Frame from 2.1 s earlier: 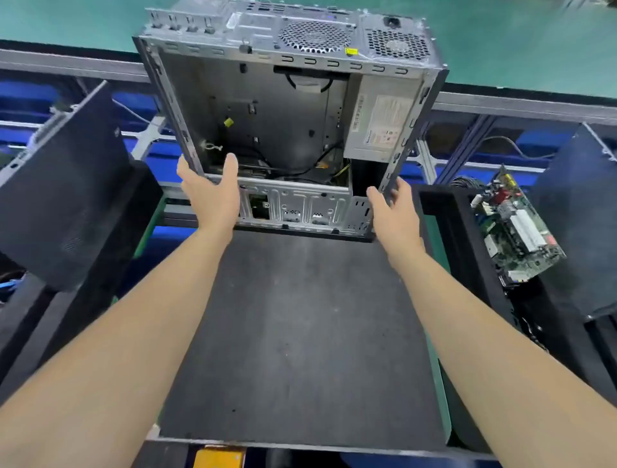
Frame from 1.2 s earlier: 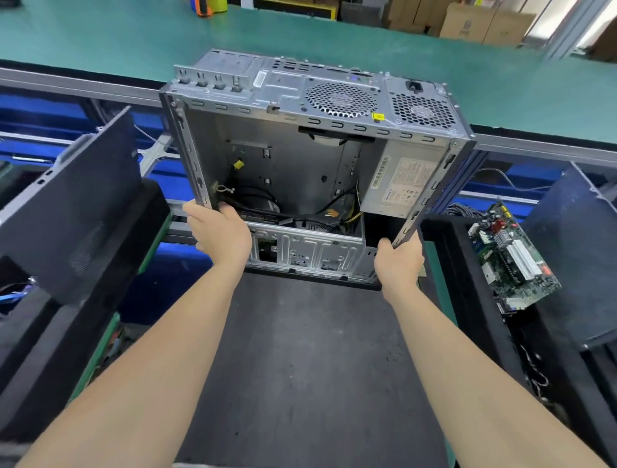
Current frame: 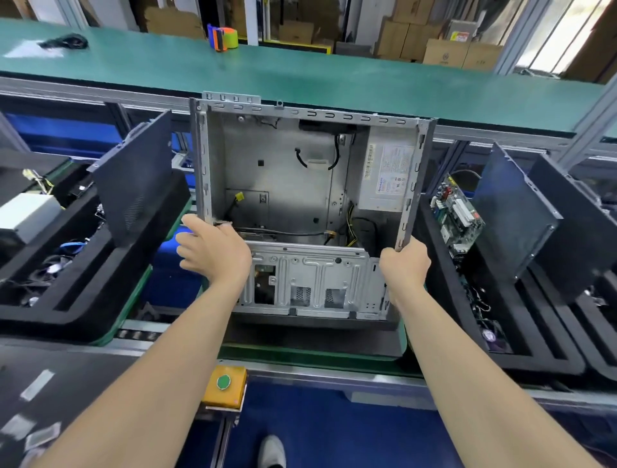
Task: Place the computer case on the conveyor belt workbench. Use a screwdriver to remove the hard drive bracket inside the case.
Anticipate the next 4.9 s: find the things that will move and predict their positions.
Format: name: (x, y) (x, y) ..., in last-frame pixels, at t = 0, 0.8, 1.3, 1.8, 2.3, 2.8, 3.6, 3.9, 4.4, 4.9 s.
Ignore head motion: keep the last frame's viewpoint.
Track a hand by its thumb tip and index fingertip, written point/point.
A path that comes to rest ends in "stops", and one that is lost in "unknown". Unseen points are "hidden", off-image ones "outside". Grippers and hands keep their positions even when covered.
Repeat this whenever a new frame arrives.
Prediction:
open computer case: (308, 212) (304, 215) (308, 221) (305, 230) (299, 237) (296, 241) (306, 253) stops
left hand: (212, 232)/(198, 227) (225, 206)/(216, 206) (234, 203)/(228, 206) (237, 207)/(228, 209) (241, 215)/(226, 213) (294, 220)/(288, 229) (285, 248)/(286, 235) (233, 287)/(235, 277) (137, 442)/(138, 434) outside
right hand: (396, 256)/(394, 250) (387, 228)/(379, 225) (382, 224)/(376, 224) (378, 228)/(380, 229) (370, 229)/(377, 235) (323, 222)/(332, 227) (300, 248)/(298, 239) (254, 283)/(253, 282) (149, 438)/(141, 439) outside

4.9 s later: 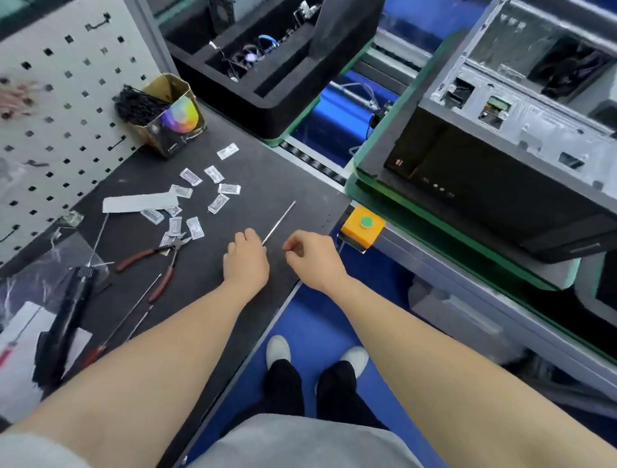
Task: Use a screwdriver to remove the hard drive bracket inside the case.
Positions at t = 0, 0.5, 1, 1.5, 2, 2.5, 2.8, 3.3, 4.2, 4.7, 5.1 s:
red-handled screwdriver: (266, 239) (310, 219) (536, 108) outside outside outside outside outside outside outside outside
left hand: (262, 246)/(252, 241) (309, 197)/(315, 194) (434, 69)/(449, 42) outside (538, 57)/(598, 45) (512, 61)/(560, 65) (507, 64)/(553, 70) (506, 69)/(548, 76) (517, 94)/(553, 82) (551, 88)/(510, 94) (551, 84)/(515, 92)
right hand: (292, 251)/(287, 248) (315, 233)/(310, 204) (438, 126)/(450, 98) outside outside outside outside outside outside outside outside

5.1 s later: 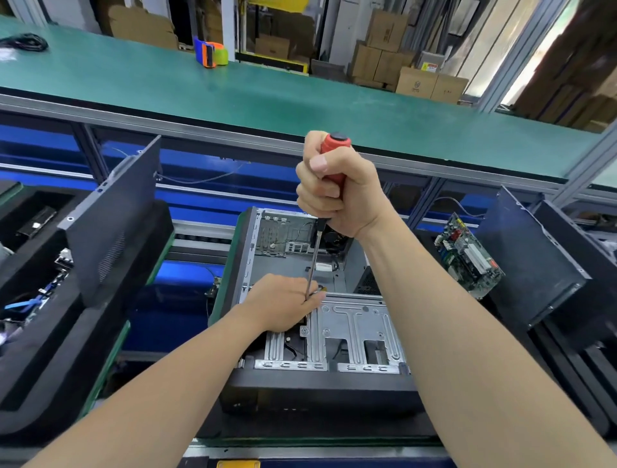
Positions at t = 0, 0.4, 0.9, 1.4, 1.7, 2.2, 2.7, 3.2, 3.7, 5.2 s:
red-handled screwdriver: (323, 216) (339, 217) (330, 210) (348, 207) (335, 206) (334, 213) (322, 212) stops
left hand: (323, 288)/(301, 298) (322, 290)/(305, 299) (323, 289)/(311, 298) (325, 298)/(318, 293) (319, 296)/(328, 295) (295, 303)/(323, 290) (314, 282)/(293, 292) (295, 281)/(311, 280) (286, 284)/(321, 271) (300, 302)/(302, 293)
right hand: (303, 171)/(315, 166) (329, 143)/(342, 152) (308, 157)/(340, 164) (337, 168)/(343, 168) (309, 168)/(320, 157) (319, 140)/(337, 171) (295, 176)/(320, 174) (314, 137)/(319, 152) (297, 158)/(328, 170) (299, 161)/(324, 167)

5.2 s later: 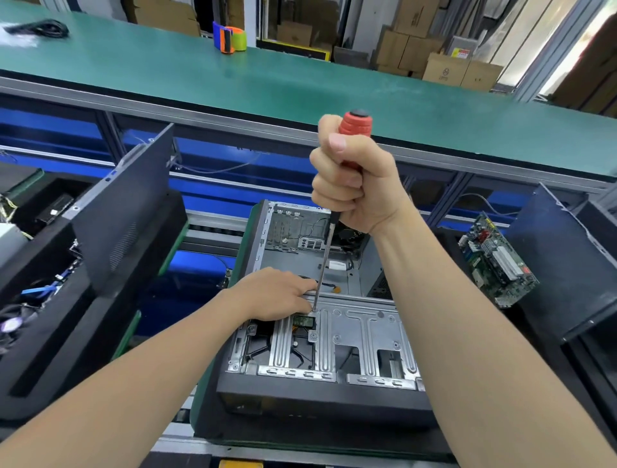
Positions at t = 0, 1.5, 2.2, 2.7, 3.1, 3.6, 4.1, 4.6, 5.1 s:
red-handled screwdriver: (336, 207) (348, 207) (342, 208) (348, 210) (347, 210) (331, 207) (335, 208) (356, 212) (346, 209)
left hand: (310, 303)/(313, 293) (308, 302)/(309, 295) (306, 300)/(309, 298) (308, 303)/(309, 300) (308, 301)/(304, 298) (307, 303)/(305, 295) (306, 303)/(305, 301) (306, 298)/(304, 301) (315, 281)/(296, 297)
right hand: (310, 151)/(340, 158) (344, 116)/(345, 146) (322, 152)/(352, 162) (342, 127)/(350, 168) (323, 147)/(358, 166) (298, 144)/(321, 150) (306, 130)/(331, 165) (337, 150)/(355, 157) (327, 122)/(346, 165)

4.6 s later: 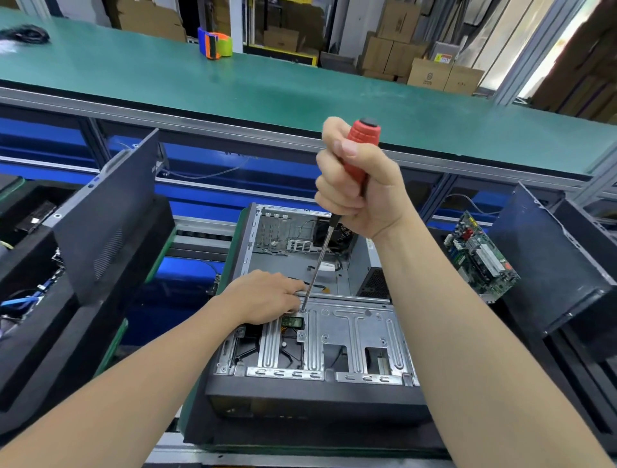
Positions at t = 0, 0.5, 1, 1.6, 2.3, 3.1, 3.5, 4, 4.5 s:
red-handled screwdriver: (337, 212) (329, 210) (330, 209) (327, 207) (328, 205) (323, 204) (336, 207) (332, 205) (322, 205)
left hand: (294, 300)/(293, 303) (303, 282)/(284, 299) (308, 286)/(287, 301) stops
right hand: (317, 153)/(335, 159) (308, 126)/(327, 167) (304, 159)/(327, 162) (306, 128)/(327, 160) (327, 124)/(326, 141) (302, 142)/(315, 148) (321, 139)/(337, 158) (316, 166)/(335, 166) (312, 144)/(313, 148)

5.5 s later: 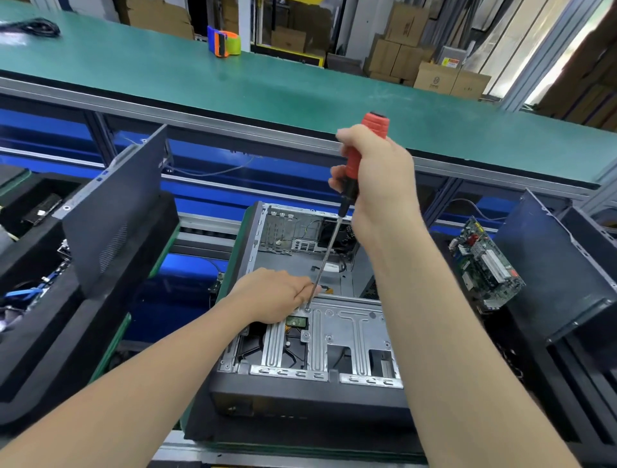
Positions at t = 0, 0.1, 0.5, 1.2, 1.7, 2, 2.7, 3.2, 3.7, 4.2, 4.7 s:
red-handled screwdriver: (344, 206) (347, 207) (338, 206) (353, 205) (428, 197) (489, 229) (535, 339) (522, 352) (540, 290) (461, 201) (306, 184)
small screw: (307, 309) (307, 309) (307, 309) (313, 308) (317, 284) (387, 299) hidden hidden hidden hidden hidden
left hand: (315, 286)/(297, 295) (315, 285)/(297, 294) (317, 286)/(302, 293) (316, 312)/(311, 305) (322, 285)/(316, 291) (391, 300)/(389, 301) (505, 383)/(504, 380) (487, 405)/(480, 408) (532, 369)/(542, 372) (409, 295)/(423, 293) (281, 279)/(278, 285)
right hand: (337, 139)/(347, 148) (339, 142)/(349, 153) (313, 150)/(348, 158) (337, 147)/(370, 149) (401, 149)/(437, 155) (452, 170)/(491, 176) (506, 291)/(525, 295) (501, 302)/(512, 305) (535, 234)/(539, 234) (471, 122)/(475, 131) (291, 111)/(303, 119)

